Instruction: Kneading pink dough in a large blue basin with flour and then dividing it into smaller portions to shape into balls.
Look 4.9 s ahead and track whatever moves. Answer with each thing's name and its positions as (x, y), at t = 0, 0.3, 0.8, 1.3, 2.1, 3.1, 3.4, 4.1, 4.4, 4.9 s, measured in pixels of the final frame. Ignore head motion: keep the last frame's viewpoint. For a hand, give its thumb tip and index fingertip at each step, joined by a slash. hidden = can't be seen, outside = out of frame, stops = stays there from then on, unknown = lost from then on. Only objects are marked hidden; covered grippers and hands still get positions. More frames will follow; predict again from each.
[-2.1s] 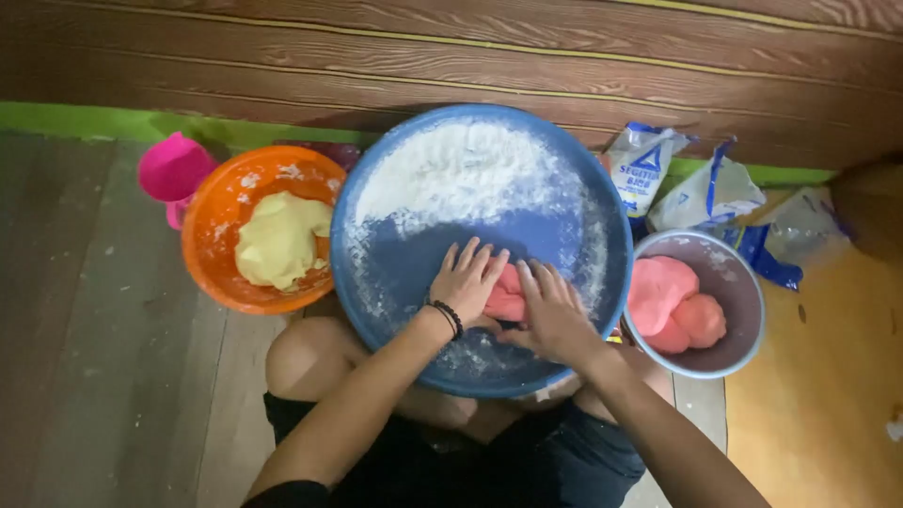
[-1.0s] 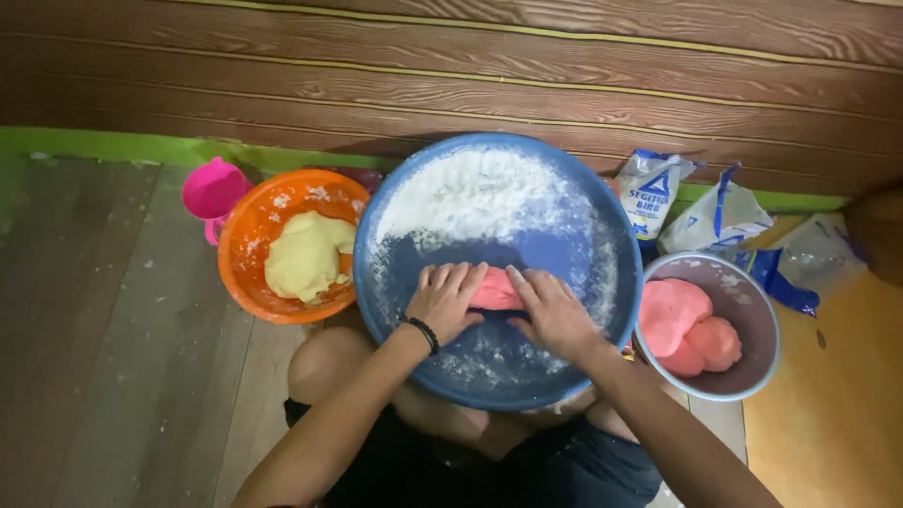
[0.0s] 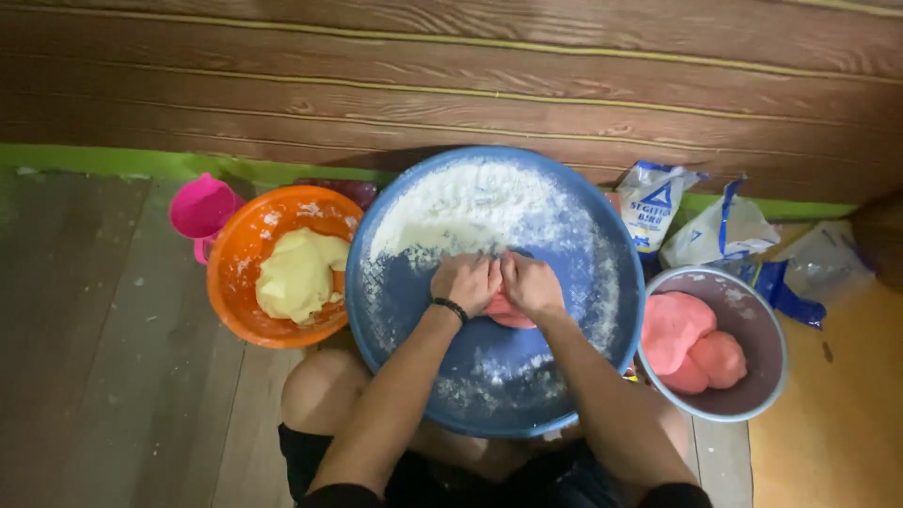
pink dough lump: (506, 303) (489, 312) (494, 302) (497, 310) (487, 313) (490, 319) (498, 323) (495, 340) (505, 340) (499, 295)
left hand: (496, 265)/(480, 269) (491, 310)/(483, 300) (490, 264)/(480, 273) (491, 270)/(485, 268) (480, 267)/(476, 276) (487, 279)/(481, 285) (492, 278)/(480, 282) (492, 293)/(483, 306) (500, 290)/(489, 293) (499, 292)/(489, 277)
right hand: (508, 261)/(514, 279) (503, 309)/(508, 299) (499, 262)/(510, 278) (498, 267)/(504, 273) (501, 279)/(499, 286) (503, 282)/(507, 294) (504, 278)/(513, 285) (506, 300)/(507, 313) (509, 291)/(516, 294) (503, 283)/(505, 284)

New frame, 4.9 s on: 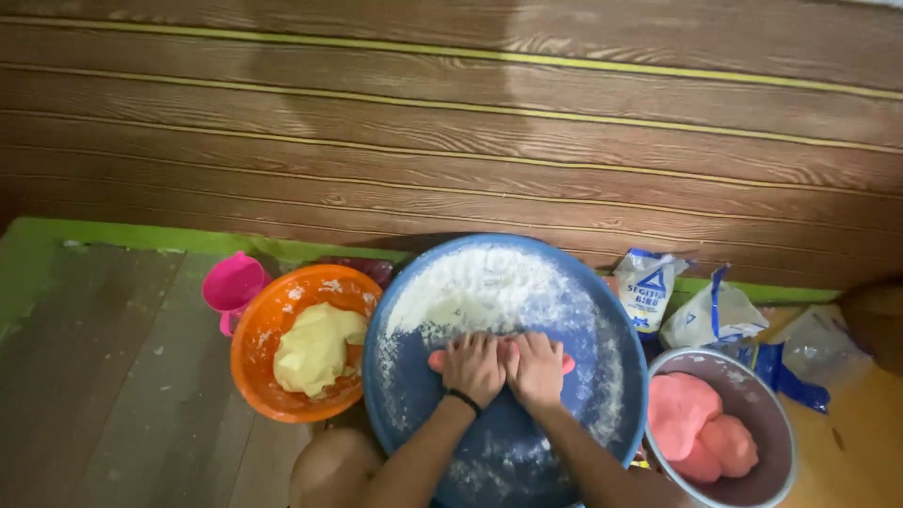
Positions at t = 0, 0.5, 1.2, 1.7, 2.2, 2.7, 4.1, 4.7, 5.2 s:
pink dough lump: (502, 358) (498, 368) (490, 383) (491, 360) (492, 353) (485, 406) (486, 376) (490, 364) (510, 375)
left hand: (502, 357)/(494, 342) (498, 332)/(483, 337) (486, 375)/(481, 343) (488, 317)/(492, 290) (495, 339)/(490, 330) (488, 380)/(487, 358) (445, 342)/(427, 347) (474, 369)/(468, 351) (487, 382)/(502, 345)
right hand: (506, 346)/(508, 348) (500, 321)/(512, 341) (483, 364)/(485, 357) (495, 302)/(497, 304) (494, 325)/(504, 328) (491, 364)/(498, 366) (529, 356)/(532, 386) (526, 382)/(540, 351) (538, 386)/(544, 364)

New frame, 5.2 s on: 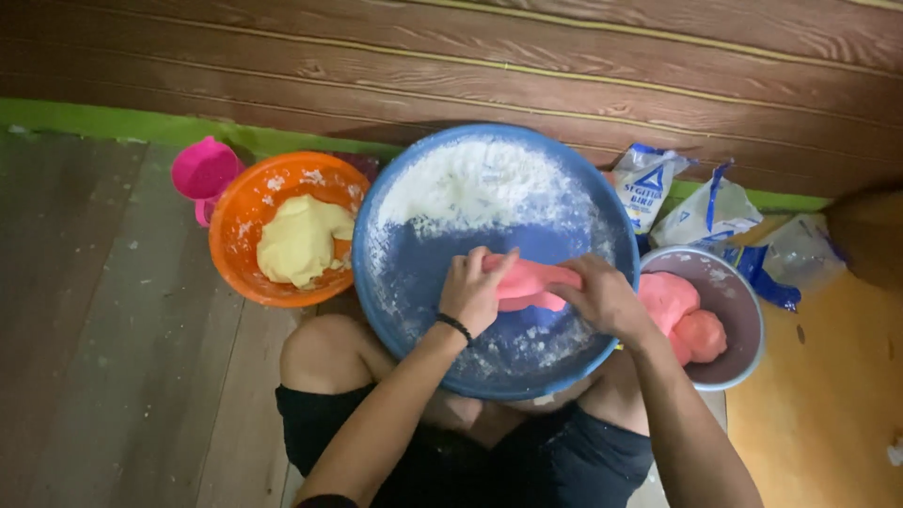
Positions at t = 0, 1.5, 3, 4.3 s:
pink dough lump: (523, 282) (523, 274) (488, 278) (488, 266)
left hand: (498, 290)/(516, 252) (529, 246)/(510, 234) (486, 236)/(481, 219) (502, 239)/(482, 207)
right hand: (553, 291)/(558, 270) (527, 254)/(528, 262) (487, 308)/(507, 262) (500, 290)/(504, 278)

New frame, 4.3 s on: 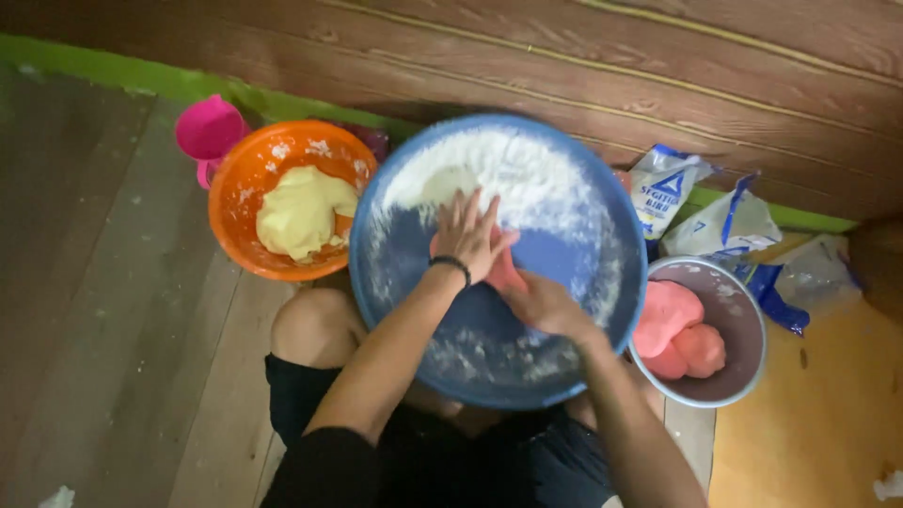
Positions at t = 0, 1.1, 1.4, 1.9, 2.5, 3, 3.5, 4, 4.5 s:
pink dough lump: (495, 262) (504, 287) (497, 304) (507, 306) (513, 310) (509, 295) (501, 277) (493, 290) (505, 291)
left hand: (514, 236)/(496, 198) (503, 258)/(502, 244) (465, 311)/(475, 260) (511, 307)/(499, 254) (511, 304)/(501, 275) (496, 303)/(487, 245) (478, 272)/(484, 253) (484, 310)/(498, 287) (527, 339)/(504, 328)
right hand: (506, 290)/(511, 275) (526, 274)/(521, 276) (506, 308)/(537, 273) (511, 282)/(516, 266) (521, 300)/(531, 289) (534, 310)/(542, 268) (510, 279)/(527, 275) (521, 292)/(523, 275) (552, 318)/(539, 297)

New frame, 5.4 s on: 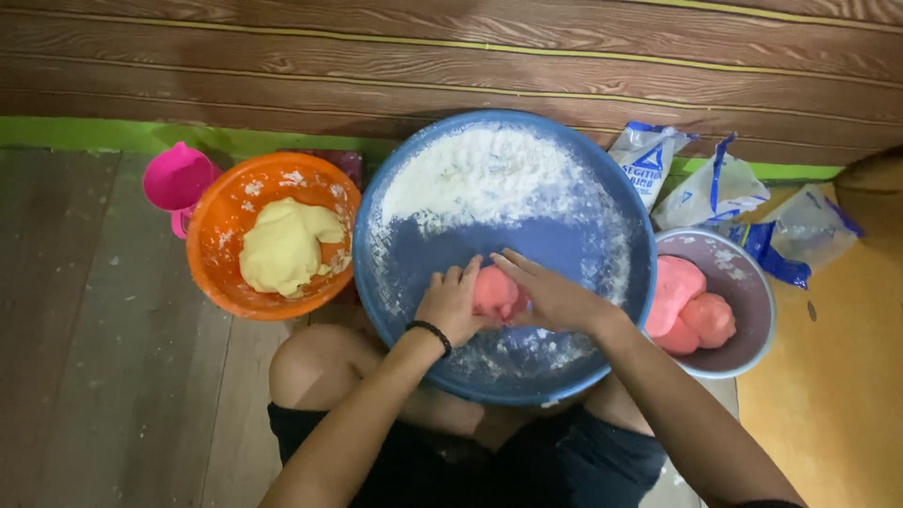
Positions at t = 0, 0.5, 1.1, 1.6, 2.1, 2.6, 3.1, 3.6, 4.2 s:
pink dough lump: (494, 294) (493, 281) (479, 314) (498, 280) (514, 291) (514, 285) (506, 278) stops
left hand: (503, 325)/(474, 261) (470, 277)/(480, 259) (472, 325)/(471, 272) (498, 261)/(493, 240) (512, 305)/(509, 276) (506, 261)/(502, 264) (446, 240)/(437, 249) (478, 195)/(490, 163) (493, 180)/(489, 158)
right hand: (513, 327)/(497, 254) (499, 293)/(502, 256) (499, 319)/(495, 291) (505, 292)/(514, 257) (513, 266)/(515, 275) (527, 255)/(512, 268) (556, 248)/(547, 249) (533, 172)/(535, 173) (547, 178)/(550, 154)

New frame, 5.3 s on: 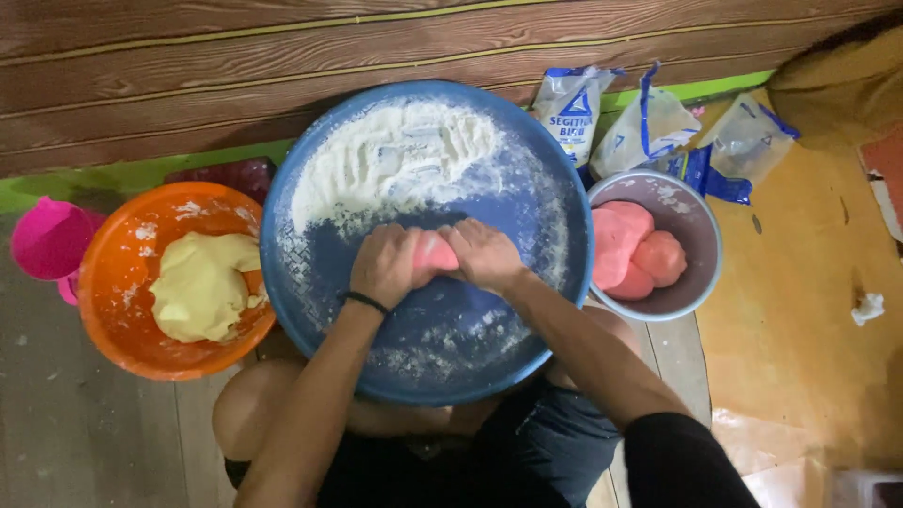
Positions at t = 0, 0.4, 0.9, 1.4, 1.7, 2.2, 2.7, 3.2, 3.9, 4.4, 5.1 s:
pink dough lump: (435, 254) (435, 272) (422, 288) (426, 243) (426, 261) (427, 268) (431, 289) (451, 286) (451, 242) (452, 288) (425, 293)
left hand: (437, 274)/(416, 236) (449, 318)/(420, 222) (414, 312)/(398, 267) (422, 260)/(403, 238) (426, 263)/(398, 212) (436, 250)/(424, 240) (427, 283)/(413, 245) (433, 297)/(446, 240) (447, 251)/(432, 226) (438, 277)/(431, 242) (452, 252)/(434, 220)
right hand: (433, 267)/(441, 228) (429, 268)/(446, 252) (438, 310)/(441, 246) (427, 253)/(450, 234) (428, 242)/(453, 247) (435, 297)/(451, 244) (452, 329)/(455, 260) (468, 316)/(464, 231) (460, 241)/(471, 226) (466, 258)/(467, 240) (404, 301)/(424, 235)

